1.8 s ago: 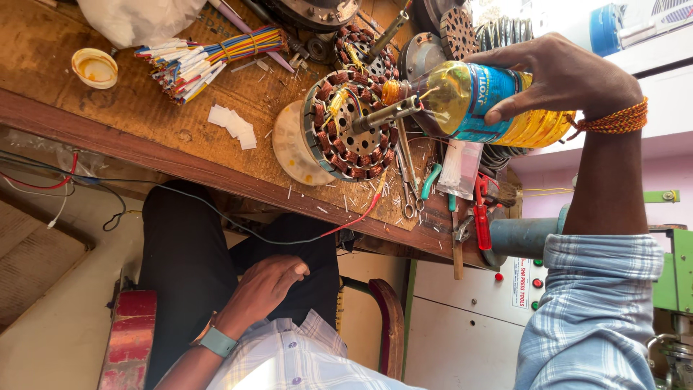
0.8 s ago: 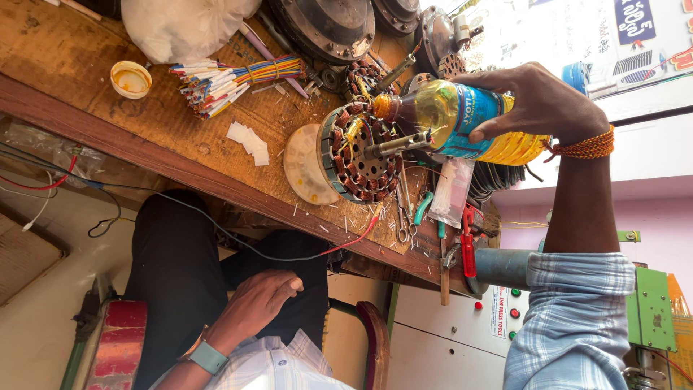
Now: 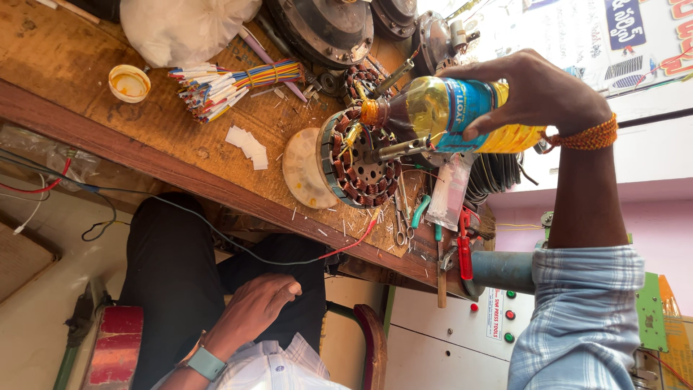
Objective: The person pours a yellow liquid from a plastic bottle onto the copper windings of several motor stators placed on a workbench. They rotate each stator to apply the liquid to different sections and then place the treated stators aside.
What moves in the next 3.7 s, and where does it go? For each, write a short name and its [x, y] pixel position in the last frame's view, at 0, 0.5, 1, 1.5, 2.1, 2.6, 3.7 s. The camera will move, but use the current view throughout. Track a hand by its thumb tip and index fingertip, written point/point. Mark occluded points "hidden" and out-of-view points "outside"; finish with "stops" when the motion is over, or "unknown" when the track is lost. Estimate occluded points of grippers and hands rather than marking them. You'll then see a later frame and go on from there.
plastic bottle of yellow liquid with blue label: [459, 115] [456, 104] [446, 103] [446, 109] [490, 279] [455, 230] [508, 245]
copper-wound motor stator with shaft: [361, 158] [361, 158] [361, 158] [361, 158] [361, 158] [361, 158] [377, 165]
left hand: [299, 281]/[289, 300] [299, 281]/[291, 297] [299, 280]/[288, 299] [294, 281]/[285, 295] [309, 337]/[304, 319] [391, 262]/[359, 246] [387, 151]/[383, 124]
right hand: [467, 140]/[441, 75] [469, 129]/[433, 64] [464, 130]/[423, 60] [460, 142]/[441, 69] [493, 310]/[516, 270] [441, 258]/[475, 259] [369, 57]/[390, 43]

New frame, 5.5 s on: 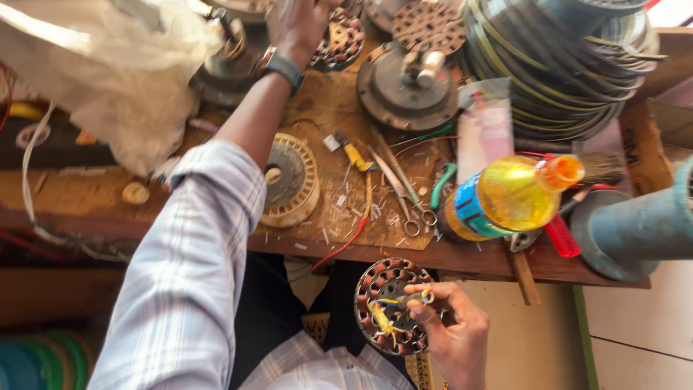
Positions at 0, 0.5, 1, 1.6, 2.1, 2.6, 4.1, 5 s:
copper-wound motor stator with shaft: [336, 39] hidden hidden [332, 72] stops
copper-wound motor stator with shaft: [396, 307] [389, 309] [389, 304] [390, 296] [431, 274] [409, 279] [324, 284] [331, 156]
right hand: [411, 300]/[415, 290] [405, 305]/[409, 294] [400, 303]/[408, 292] [405, 293]/[410, 280] [426, 269]/[459, 245] [479, 351]/[488, 227] [415, 331]/[359, 233] [314, 197]/[340, 81]

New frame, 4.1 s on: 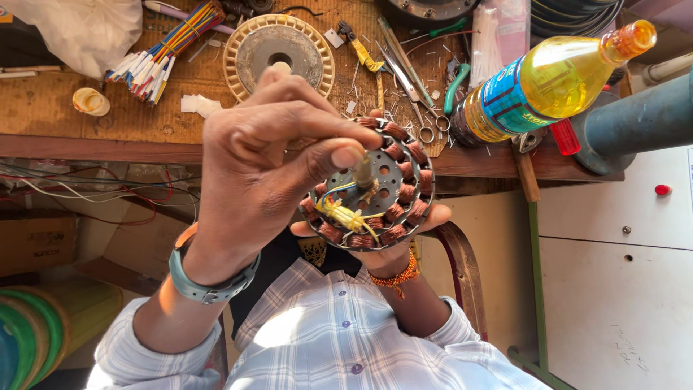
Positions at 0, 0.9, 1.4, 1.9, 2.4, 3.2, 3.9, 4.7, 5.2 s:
plastic bottle of yellow liquid with blue label: [541, 89] [541, 89] [541, 89] [541, 89] [541, 89] [533, 74] [533, 81] [523, 74] [420, 25]
copper-wound motor stator with shaft: [368, 184] [375, 28] [294, 16] [268, 55] [279, 60] [279, 60] [283, 59] [272, 54] [269, 55]
cream plastic spool: [279, 61] [279, 61] [279, 61] [279, 61] [279, 61] [279, 61] [293, 111] [285, 112] [268, 104]
left hand: [360, 155]/[362, 136] [45, 211]/[109, 194] [52, 282]/[106, 259] [50, 288]/[110, 262] [225, 187]/[248, 193] [350, 207]/[344, 203] [325, 108]/[257, 81] [265, 120]/[244, 93] [346, 241]/[347, 228]
right hand: [456, 225]/[382, 138] [358, 81]/outside [302, 82]/outside [287, 114]/outside outside [492, 103]/[577, 67] [477, 98]/[574, 85] [485, 101]/[578, 67] [492, 83]/outside

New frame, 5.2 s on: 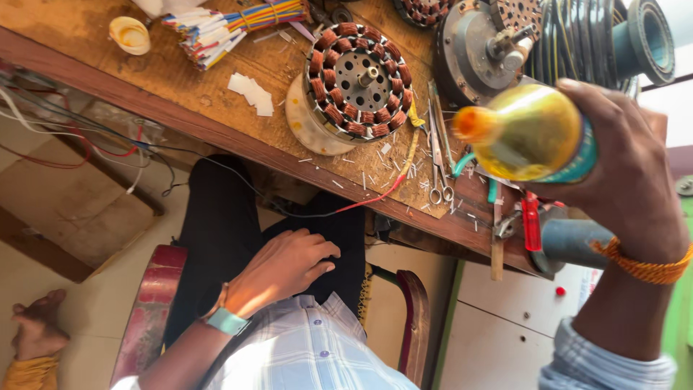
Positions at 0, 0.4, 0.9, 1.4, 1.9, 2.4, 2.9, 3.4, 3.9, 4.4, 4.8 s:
plastic bottle of yellow liquid with blue label: [539, 135] [443, 115] [408, 108] [431, 108] [460, 88] [474, 63] [477, 44] [473, 27] [466, 10] outside outside
left hand: [330, 270]/[334, 257] [318, 268]/[323, 253] [328, 261]/[330, 253] [326, 260]/[327, 251] [324, 260]/[325, 251] [334, 260]/[327, 252] [339, 256]/[326, 257] [341, 254]/[329, 255] [344, 252]/[334, 253] [345, 250]/[334, 253] [345, 246]/[337, 250]
right hand: [523, 183]/[570, 92] [504, 185]/[499, 85] [504, 181]/[495, 81] [507, 173]/[504, 80] [508, 146]/[515, 63] [517, 127]/[514, 39] [522, 103]/[515, 20] [520, 86]/outside [522, 73]/outside [512, 59]/outside [503, 55]/outside

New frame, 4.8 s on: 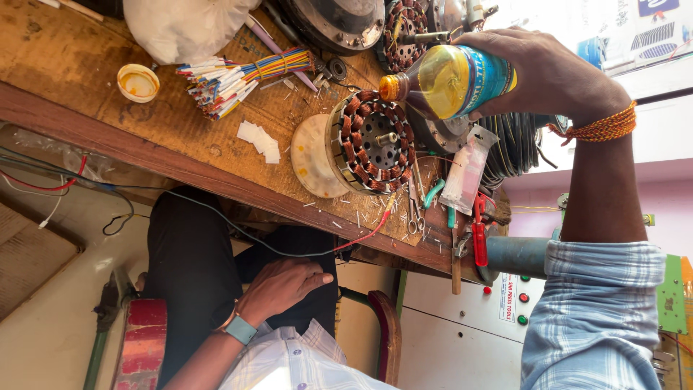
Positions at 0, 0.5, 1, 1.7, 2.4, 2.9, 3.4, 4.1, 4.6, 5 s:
plastic bottle of yellow liquid with blue label: [460, 81] [447, 74] [460, 82] [477, 115] [485, 146] [476, 162] [464, 162] [479, 151] [480, 126] [475, 111]
right hand: [476, 117]/[455, 40] [468, 108]/[439, 34] [482, 115]/[460, 42] [499, 150]/[477, 80] [510, 179]/[475, 105] [508, 194]/[470, 121] [493, 190]/[455, 121] [509, 183]/[475, 112] [509, 156]/[478, 90] [503, 142]/[474, 72]

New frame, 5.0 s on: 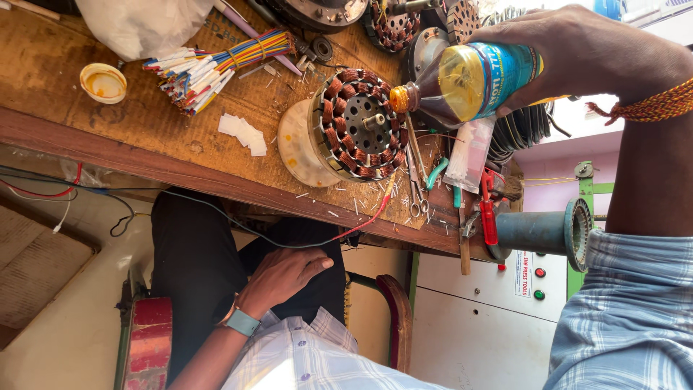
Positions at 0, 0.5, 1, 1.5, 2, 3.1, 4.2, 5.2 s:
plastic bottle of yellow liquid with blue label: [474, 82] [467, 64] [459, 59] [450, 55] [451, 67] [478, 111] [460, 130] [487, 252]
copper-wound motor stator with shaft: [362, 124] [362, 124] [362, 124] [362, 124] [362, 124] [362, 124] [362, 124] [342, 113]
cream plastic spool: [303, 146] [303, 146] [303, 146] [303, 146] [303, 146] [303, 146] [303, 146] [313, 158]
left hand: [330, 262]/[321, 266] [331, 262]/[321, 264] [332, 262]/[323, 264] [332, 261]/[322, 263] [332, 260]/[322, 264] [331, 263]/[321, 265] [332, 263]/[324, 264] [290, 159]/[281, 122]
right hand: [506, 114]/[471, 38] [498, 96]/[458, 21] [490, 86]/[445, 10] [482, 88]/[432, 5] [488, 98]/[437, 16] [504, 142]/[467, 69] [495, 160]/[448, 86] [464, 271]/[478, 219]

